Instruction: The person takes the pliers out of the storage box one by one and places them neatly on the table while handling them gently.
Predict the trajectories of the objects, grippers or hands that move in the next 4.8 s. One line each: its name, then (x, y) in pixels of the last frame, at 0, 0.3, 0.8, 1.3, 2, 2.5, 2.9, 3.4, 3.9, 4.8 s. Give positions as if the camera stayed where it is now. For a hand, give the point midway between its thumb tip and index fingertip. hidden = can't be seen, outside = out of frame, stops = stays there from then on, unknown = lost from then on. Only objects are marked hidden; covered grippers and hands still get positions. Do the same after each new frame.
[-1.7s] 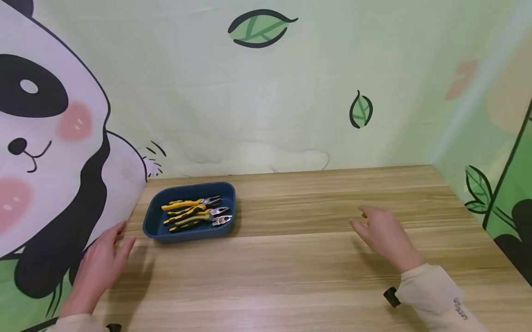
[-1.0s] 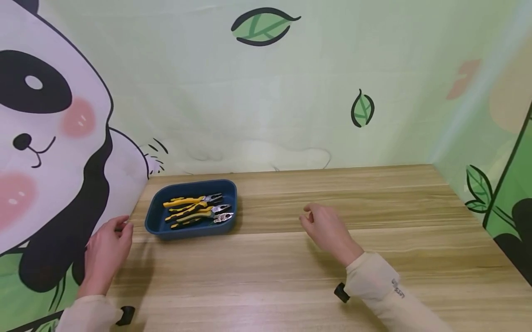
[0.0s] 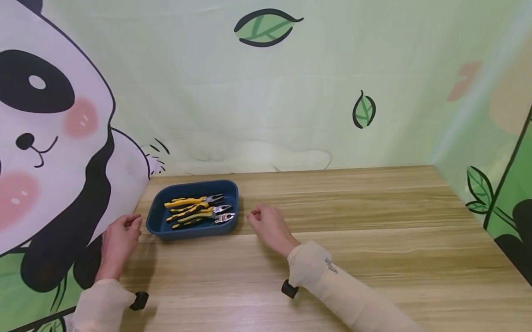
blue plastic storage box: (193, 210) (193, 210) (193, 212) (194, 211) (195, 212) (202, 215) (208, 217) (219, 219) (229, 222) (250, 225)
left hand: (147, 212) (149, 213) (154, 213) (155, 214) (157, 214) (164, 218) (170, 221) (179, 223) (190, 227) (208, 230)
right hand: (247, 212) (239, 214) (234, 214) (233, 210) (234, 213) (242, 217) (248, 219) (259, 220) (269, 223) (290, 228)

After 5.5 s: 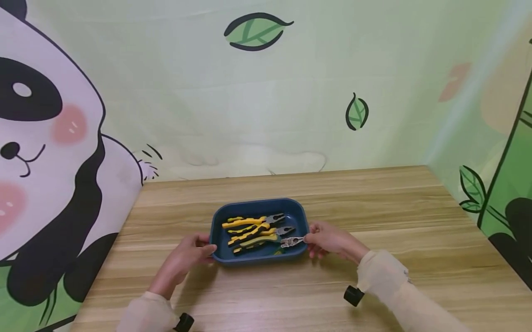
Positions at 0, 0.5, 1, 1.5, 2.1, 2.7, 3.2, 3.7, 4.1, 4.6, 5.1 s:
blue plastic storage box: (259, 231) (269, 234) (278, 234) (286, 234) (296, 236) (302, 235) (311, 238) (316, 237) stops
left hand: (218, 239) (225, 239) (232, 240) (240, 241) (248, 242) (254, 242) (263, 242) stops
right hand: (300, 233) (309, 235) (317, 237) (324, 238) (333, 239) (339, 240) (348, 240) (351, 236) stops

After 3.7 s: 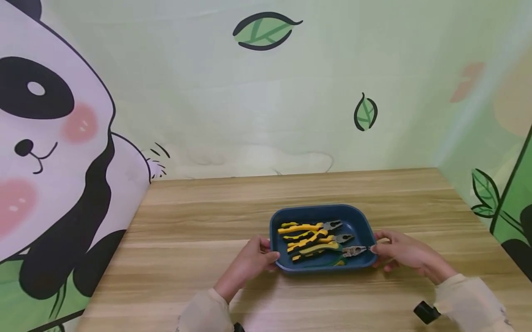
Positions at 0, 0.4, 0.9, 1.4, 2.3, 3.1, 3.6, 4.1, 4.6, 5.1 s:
yellow and black combination pliers: (313, 228) (313, 228) (313, 228) (313, 228) (313, 228) (313, 228) (313, 228) (313, 228) (313, 228) (324, 224)
left hand: (273, 245) (273, 244) (273, 245) (272, 245) (282, 223) (301, 222) (304, 226) (302, 229) stops

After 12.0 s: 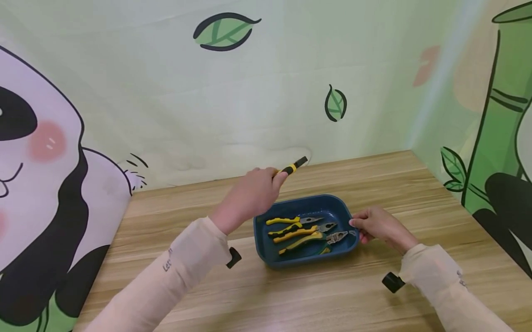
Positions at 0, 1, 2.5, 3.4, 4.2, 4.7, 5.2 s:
yellow and black combination pliers: (281, 173) (280, 184) (233, 190) (200, 197) (174, 203) (160, 207) (147, 211)
left hand: (279, 180) (276, 186) (233, 191) (202, 196) (177, 204) (164, 207) (152, 213)

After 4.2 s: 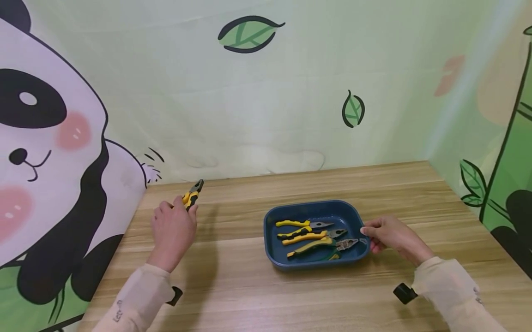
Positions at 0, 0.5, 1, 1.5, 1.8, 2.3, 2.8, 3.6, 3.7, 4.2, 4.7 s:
yellow and black combination pliers: (189, 199) (175, 202) (163, 205) (157, 207) (155, 205) (154, 203) (159, 209) (167, 217) (167, 218) (170, 220) (171, 222)
left hand: (191, 200) (179, 202) (167, 207) (161, 209) (159, 208) (159, 207) (164, 213) (171, 221) (171, 222) (174, 223) (174, 226)

